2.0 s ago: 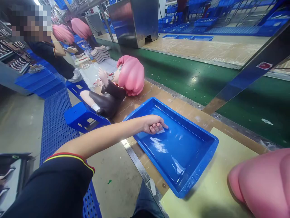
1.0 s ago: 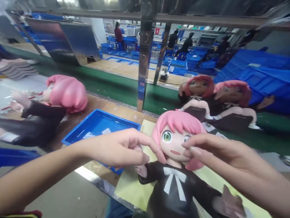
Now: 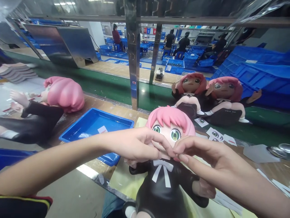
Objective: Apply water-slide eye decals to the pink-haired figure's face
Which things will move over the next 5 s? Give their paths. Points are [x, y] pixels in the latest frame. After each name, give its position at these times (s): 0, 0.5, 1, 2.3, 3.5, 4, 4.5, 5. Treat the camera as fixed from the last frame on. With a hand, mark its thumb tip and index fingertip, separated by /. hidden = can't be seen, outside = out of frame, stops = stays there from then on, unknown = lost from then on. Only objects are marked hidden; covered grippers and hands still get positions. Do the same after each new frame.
tiny pink blush decal: [175, 154] [187, 155] [190, 156] [189, 157] [189, 155] [187, 153] [189, 147] hidden
left hand: [161, 156]/[174, 158] [178, 161]/[186, 163] [183, 160]/[188, 162] [185, 162]/[187, 163] [186, 161]/[187, 162] [187, 157]/[182, 159] [179, 151]/[176, 153] [169, 145]/[167, 146]
right hand: [177, 152]/[175, 154] [184, 155]/[188, 159] [188, 160]/[196, 164] [188, 156]/[193, 165] [189, 161]/[195, 164] [185, 150]/[190, 158] [194, 151]/[192, 149] [182, 157]/[178, 147]

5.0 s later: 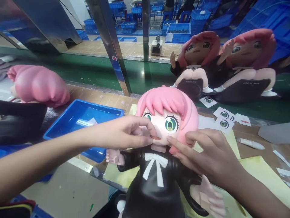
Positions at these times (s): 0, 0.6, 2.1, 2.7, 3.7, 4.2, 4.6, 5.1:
tiny pink blush decal: hidden hidden [179, 152] [180, 151] [176, 150] [174, 145] [172, 139] [173, 138]
left hand: [157, 142]/[157, 140] [155, 146]/[157, 146] [175, 163]/[179, 161] [175, 157]/[178, 157] [177, 151]/[173, 157] [158, 143]/[154, 145] [154, 142]/[152, 145] [147, 138]/[169, 136]
right hand: [178, 150]/[172, 140] [175, 151]/[170, 137] [181, 153]/[184, 160] [182, 150]/[186, 159] [177, 148]/[183, 158] [176, 145]/[177, 149] [173, 142]/[178, 142] [181, 135]/[183, 142]

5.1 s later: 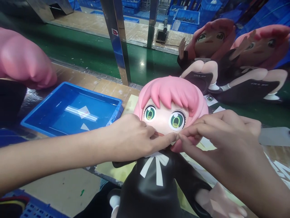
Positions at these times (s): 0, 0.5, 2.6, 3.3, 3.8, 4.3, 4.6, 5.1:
left hand: [148, 133]/[172, 133] [149, 133]/[168, 131] [160, 149]/[176, 135] [154, 145]/[172, 131] [155, 146]/[171, 133] [156, 145]/[172, 132] [160, 148]/[173, 136] [161, 148]/[177, 135]
right hand: [189, 132]/[188, 141] [184, 139]/[180, 134] [190, 147]/[191, 136] [188, 149]/[185, 138] [189, 153]/[189, 137] [186, 147]/[186, 135] [194, 147]/[201, 138] [196, 147]/[190, 137]

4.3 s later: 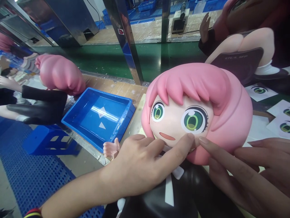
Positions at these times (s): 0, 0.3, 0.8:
left hand: [166, 150]/[187, 135] [170, 155]/[188, 141] [171, 155]/[194, 140]
right hand: [210, 159]/[208, 141] [225, 161]/[234, 150] [227, 162]/[215, 146]

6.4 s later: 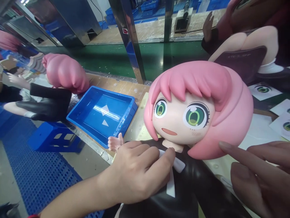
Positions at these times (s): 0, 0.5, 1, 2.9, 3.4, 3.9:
left hand: [165, 161]/[172, 151] [168, 166]/[174, 157] [167, 166]/[174, 157] [164, 164]/[169, 156] [156, 167]/[165, 160] [131, 182]/[143, 184]

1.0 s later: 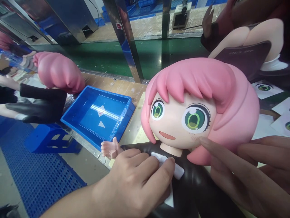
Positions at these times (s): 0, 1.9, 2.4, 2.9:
left hand: [165, 173]/[172, 162] [161, 170]/[167, 161] [153, 174]/[162, 166] [124, 194]/[137, 198]

